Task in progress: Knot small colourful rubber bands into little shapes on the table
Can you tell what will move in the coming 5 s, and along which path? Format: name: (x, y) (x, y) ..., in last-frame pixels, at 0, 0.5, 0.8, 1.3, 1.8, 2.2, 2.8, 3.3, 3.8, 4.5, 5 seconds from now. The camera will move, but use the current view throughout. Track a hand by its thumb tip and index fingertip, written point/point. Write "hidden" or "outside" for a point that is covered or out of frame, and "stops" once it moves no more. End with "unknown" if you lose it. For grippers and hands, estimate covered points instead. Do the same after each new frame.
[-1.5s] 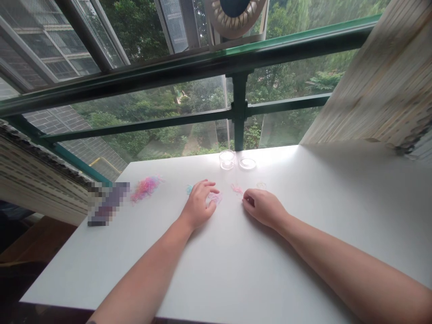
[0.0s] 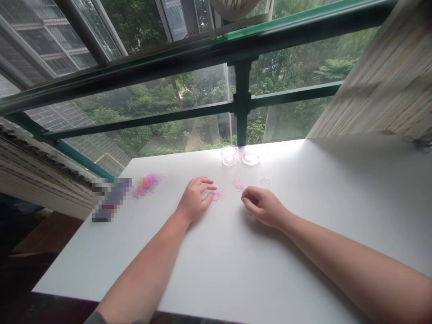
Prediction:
small teal rubber band: hidden hidden hidden hidden hidden hidden hidden (228, 197) (243, 198) stops
left hand: (211, 193)/(216, 191) (224, 203)/(223, 189) (222, 200)/(222, 190) (188, 199)/(184, 191) (173, 194)/(163, 187) (170, 190)/(158, 184) (163, 188)/(160, 186) (224, 198)/(227, 196) (239, 200)/(245, 199) (238, 201)/(242, 200) (239, 202)/(242, 203)

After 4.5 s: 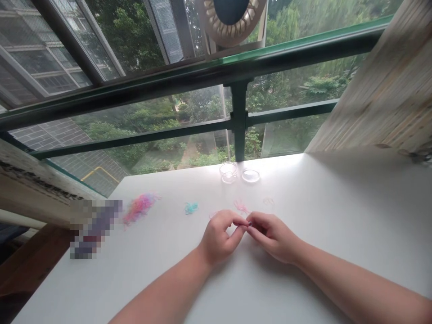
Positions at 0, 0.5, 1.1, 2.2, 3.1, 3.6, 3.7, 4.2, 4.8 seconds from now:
left hand: (243, 228)/(248, 227) (244, 230)/(248, 231) (243, 229)/(246, 226) (244, 230)/(245, 232) (246, 232)/(247, 234) (244, 231)/(246, 232) (244, 230)/(246, 232) (243, 228)/(244, 229) (238, 221)/(239, 222)
right hand: (249, 229)/(252, 236) (249, 229)/(259, 241) (250, 229)/(257, 241) (249, 232)/(254, 237) (249, 237)/(252, 241) (250, 234)/(256, 242) (250, 234)/(256, 242) (250, 233)/(255, 241) (251, 232)/(250, 232)

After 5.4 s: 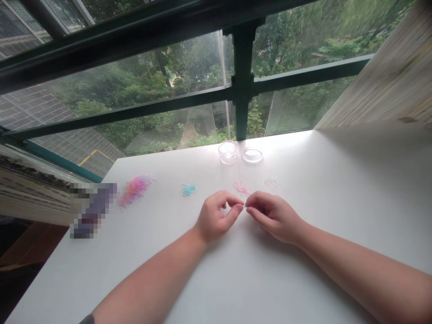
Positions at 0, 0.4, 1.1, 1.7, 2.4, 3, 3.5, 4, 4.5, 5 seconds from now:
small teal rubber band: (244, 206) (245, 205) (182, 192) (189, 191) hidden hidden hidden hidden hidden hidden
left hand: (240, 207)/(242, 208) (240, 207)/(242, 206) (181, 193)/(183, 192) (186, 192)/(188, 189) (180, 190)/(183, 186) (172, 188)/(177, 183) (138, 189)/(140, 178) (137, 211)/(132, 203) (150, 206)/(141, 199) (147, 206)/(141, 199)

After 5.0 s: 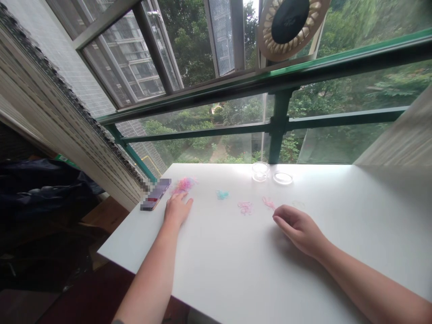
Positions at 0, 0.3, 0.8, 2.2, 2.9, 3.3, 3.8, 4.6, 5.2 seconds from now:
small pink-purple rubber band: hidden hidden hidden (220, 196) (269, 216) (269, 219) stops
left hand: (190, 200)/(186, 194) (191, 200)/(186, 194) (189, 200)/(186, 196) (219, 199)/(220, 197) (266, 216)/(266, 215) (266, 221)/(265, 219) (263, 220)/(264, 216) (264, 222)/(265, 222) (264, 221)/(265, 223)

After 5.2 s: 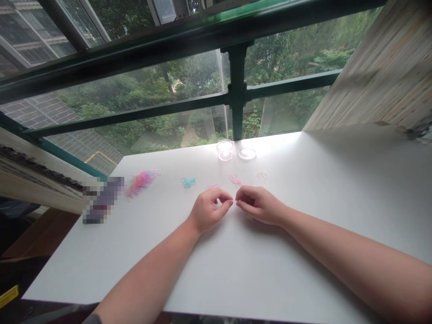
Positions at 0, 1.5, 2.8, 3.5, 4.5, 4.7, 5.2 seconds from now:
small pink-purple rubber band: (234, 202) (236, 203) (236, 205) (236, 205) (234, 203) (229, 200) (211, 188)
left hand: (231, 202)/(233, 203) (232, 206)/(234, 206) (233, 207)/(234, 207) (233, 208)/(234, 208) (230, 205)/(232, 206) (225, 200)/(228, 201) (207, 189)/(210, 189)

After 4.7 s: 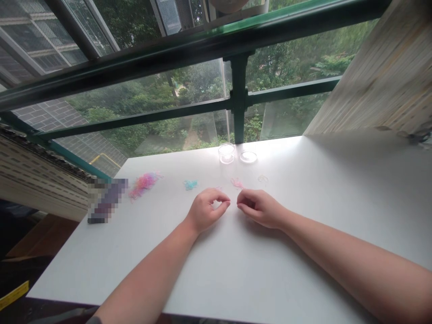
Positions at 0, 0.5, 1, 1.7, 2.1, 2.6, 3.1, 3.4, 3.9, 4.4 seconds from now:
small pink-purple rubber band: (230, 202) (212, 191) (213, 191) hidden hidden hidden hidden hidden hidden hidden
left hand: (226, 203)/(229, 204) (209, 191)/(211, 191) (209, 192)/(213, 190) (206, 193)/(210, 186) (208, 195)/(212, 187) (208, 194)/(212, 186) (211, 194)/(214, 191) stops

